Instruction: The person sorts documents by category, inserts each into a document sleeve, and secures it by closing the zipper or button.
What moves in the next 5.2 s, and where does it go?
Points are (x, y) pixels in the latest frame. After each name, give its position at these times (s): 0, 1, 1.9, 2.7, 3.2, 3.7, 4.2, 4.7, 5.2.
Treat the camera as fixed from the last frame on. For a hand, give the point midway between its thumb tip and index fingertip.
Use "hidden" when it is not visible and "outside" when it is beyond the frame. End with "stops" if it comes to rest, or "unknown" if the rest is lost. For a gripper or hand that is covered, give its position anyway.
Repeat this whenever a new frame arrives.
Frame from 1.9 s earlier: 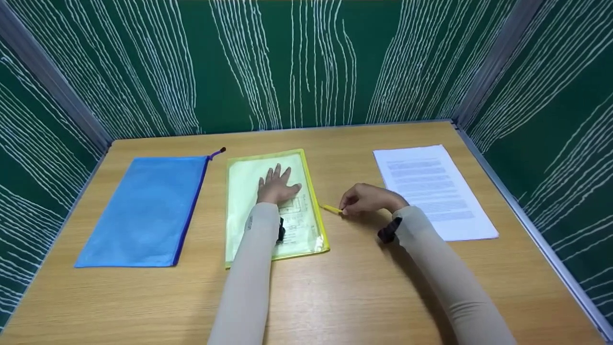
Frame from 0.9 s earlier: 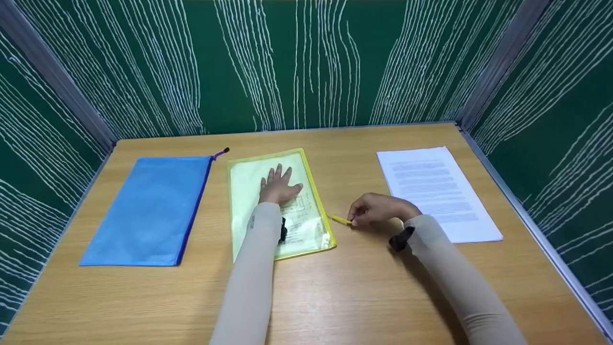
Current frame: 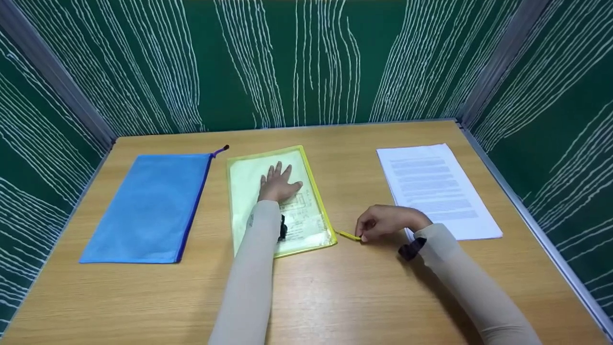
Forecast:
yellow zipper document sleeve: (279, 200) (279, 200) (278, 200) (280, 202) (280, 202) (278, 203) (279, 204) (283, 202) (295, 199)
right hand: (372, 238) (379, 251) (375, 246) (359, 199) (347, 187) (334, 190) (330, 196) (334, 190) (347, 188)

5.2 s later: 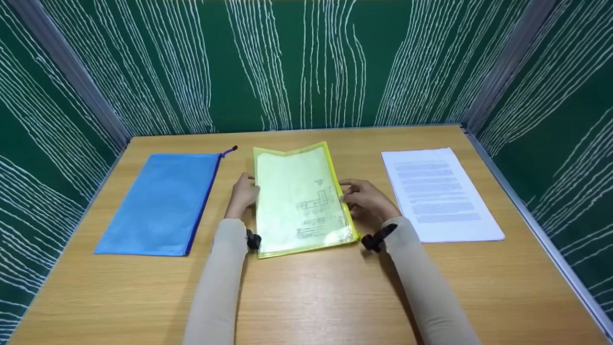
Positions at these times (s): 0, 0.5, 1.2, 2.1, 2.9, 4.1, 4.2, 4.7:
yellow zipper document sleeve: (300, 198) (314, 196) (335, 195) (347, 195) stops
left hand: (268, 180) (282, 177) (301, 184) (311, 186) (316, 181) (290, 177) (283, 176) (249, 176)
right hand: (351, 189) (367, 189) (388, 189) (400, 192) (400, 196) (428, 178) (434, 177) (457, 175)

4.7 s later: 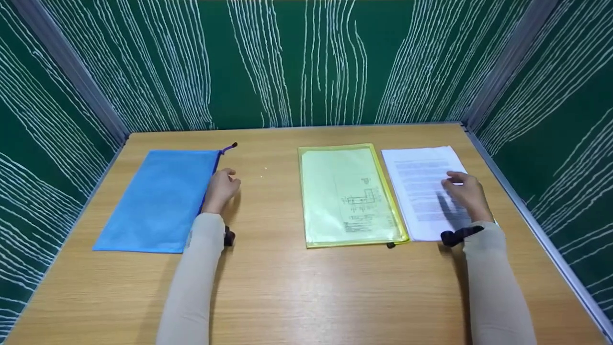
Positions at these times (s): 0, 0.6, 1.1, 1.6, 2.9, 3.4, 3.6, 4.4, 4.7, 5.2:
blue zipper document sleeve: (163, 199) (163, 199) (163, 199) (162, 198) (162, 198) (166, 200) (169, 200) (187, 200) (195, 199) (207, 199)
stack of white printed papers: (439, 191) (439, 191) (437, 192) (437, 191) hidden hidden (430, 178) (412, 177) (406, 176) (395, 175)
left hand: (249, 174) (220, 186) (218, 192) (215, 191) (215, 190) (219, 191) (222, 191) (240, 189) (248, 188) (260, 186)
right hand: (457, 174) (476, 184) (482, 194) (483, 197) unknown

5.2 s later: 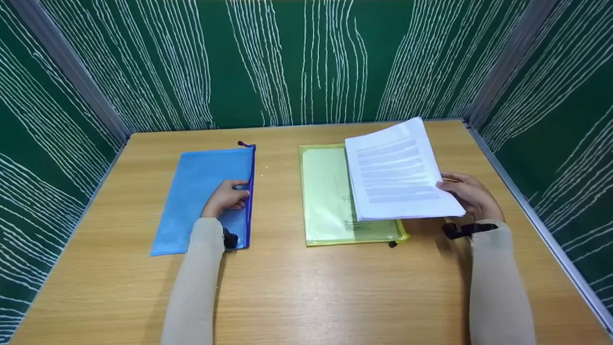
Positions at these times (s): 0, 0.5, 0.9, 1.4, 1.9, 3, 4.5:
blue zipper document sleeve: (208, 198) (223, 197) (231, 196) (240, 196) stops
stack of white printed papers: (397, 172) (383, 172) (371, 173) (353, 177) (338, 181) (325, 184) (317, 187)
left hand: (261, 185) (275, 184) (283, 183) (289, 182) stops
right hand: (448, 177) (435, 177) (425, 175) (405, 177) (390, 179) (375, 181) (365, 183)

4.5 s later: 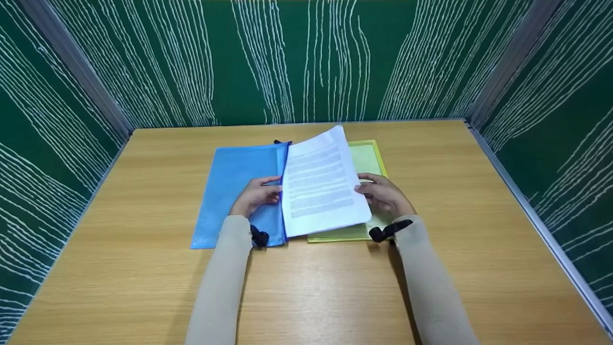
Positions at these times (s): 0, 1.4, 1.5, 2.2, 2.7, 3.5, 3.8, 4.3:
stack of white printed papers: (318, 184) (308, 186) (307, 186) (302, 187) stops
right hand: (366, 181) (356, 184) (354, 185) (342, 186) (335, 186) (327, 189) (325, 189) (320, 190)

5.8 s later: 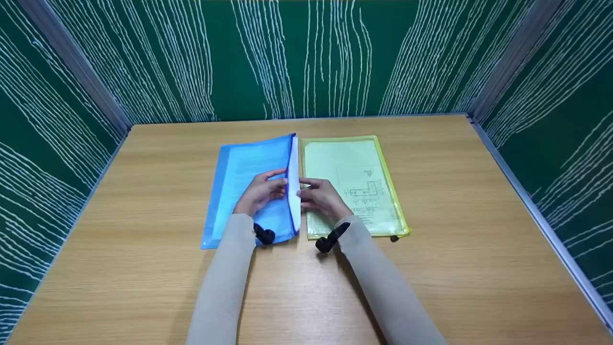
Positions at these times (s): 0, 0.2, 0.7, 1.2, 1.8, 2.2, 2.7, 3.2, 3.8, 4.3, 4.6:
left hand: (300, 174) (299, 174) (299, 173) (299, 173) (299, 175) (300, 178) (303, 181) (307, 182) (296, 165) (297, 159) unknown
right hand: (309, 185) (307, 185) (305, 185) (304, 186) (303, 188) (307, 190) (312, 185) (320, 177) (330, 169) (331, 162) (331, 159)

